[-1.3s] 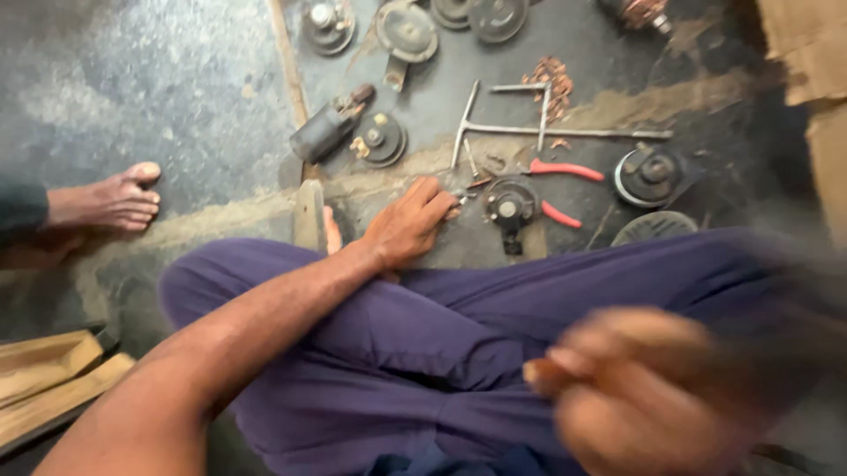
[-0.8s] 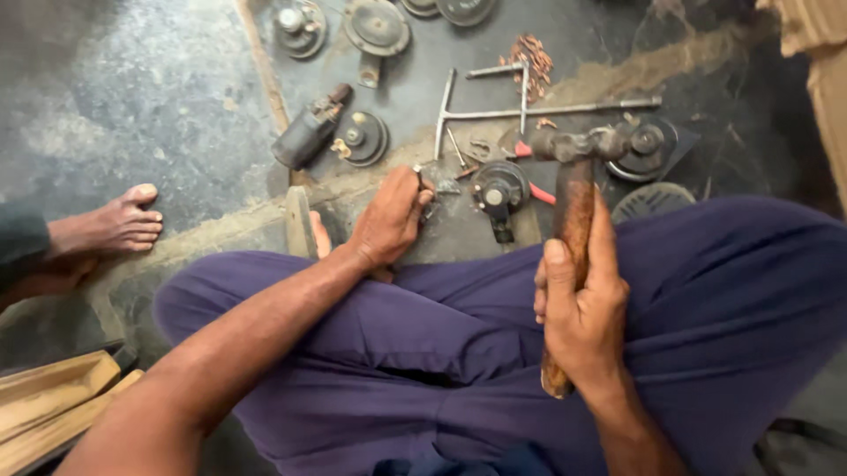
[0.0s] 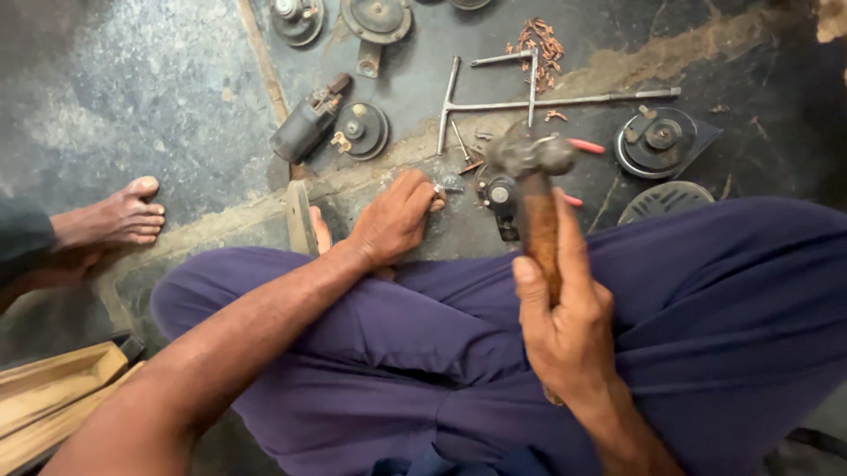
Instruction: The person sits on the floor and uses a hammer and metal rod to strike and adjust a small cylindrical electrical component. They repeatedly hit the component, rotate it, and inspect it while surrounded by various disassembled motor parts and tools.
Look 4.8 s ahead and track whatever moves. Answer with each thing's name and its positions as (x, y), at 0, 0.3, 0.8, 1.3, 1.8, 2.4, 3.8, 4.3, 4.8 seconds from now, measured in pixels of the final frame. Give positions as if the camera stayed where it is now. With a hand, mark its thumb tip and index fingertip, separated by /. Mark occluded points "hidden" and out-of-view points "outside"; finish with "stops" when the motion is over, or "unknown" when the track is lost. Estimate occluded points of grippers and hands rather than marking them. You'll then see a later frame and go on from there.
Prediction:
ball-peen hammer with wooden handle: (540, 231) (478, 246) (460, 258) (521, 242) (582, 231) (556, 247) (489, 247) (511, 279) (566, 251)
right hand: (524, 261)/(565, 196) (477, 272)/(504, 205) (465, 278)/(490, 209) (512, 258)/(518, 191) (577, 238)/(571, 181) (533, 314)/(560, 249) (487, 277)/(515, 213) (496, 306)/(511, 254) (551, 263)/(580, 200)

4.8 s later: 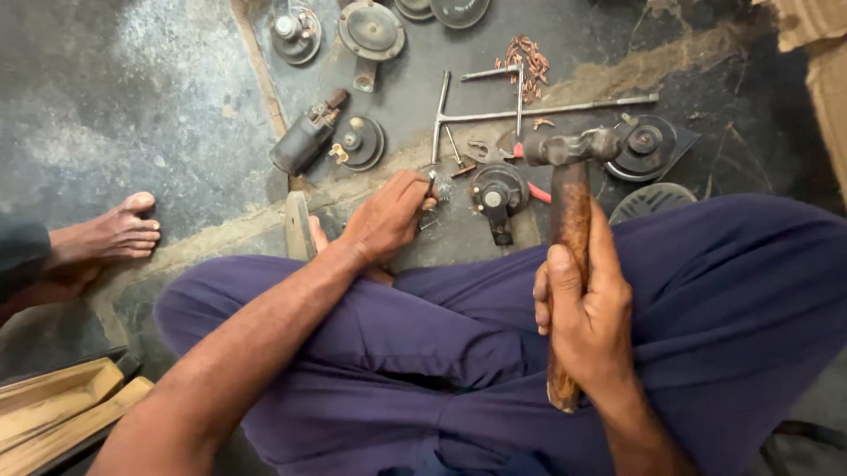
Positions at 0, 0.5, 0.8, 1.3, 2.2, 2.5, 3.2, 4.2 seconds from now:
ball-peen hammer with wooden handle: (570, 231) (534, 245) (527, 243) (547, 248) (619, 85) (614, 83) (589, 87) (589, 87)
red cylindrical electrical component: hidden hidden hidden hidden (404, 213) (415, 212) (426, 208) (405, 179)
thin metal rod: (431, 181) (434, 193) (438, 197) (444, 202) (419, 174) (424, 162) (433, 141) (420, 241)
left hand: (433, 205)/(431, 194) (431, 214)/(432, 203) (431, 215)/(433, 201) (438, 218)/(436, 205) (425, 240)/(405, 173) (426, 235)/(420, 184) (444, 230)/(434, 170) (436, 193)/(417, 144)
right hand: (554, 250)/(578, 191) (522, 268)/(548, 206) (518, 266)/(541, 207) (534, 298)/(572, 227) (604, 82)/(645, 14) (598, 92)/(636, 16) (441, 134)/(432, 137) (526, 85)/(548, 55)

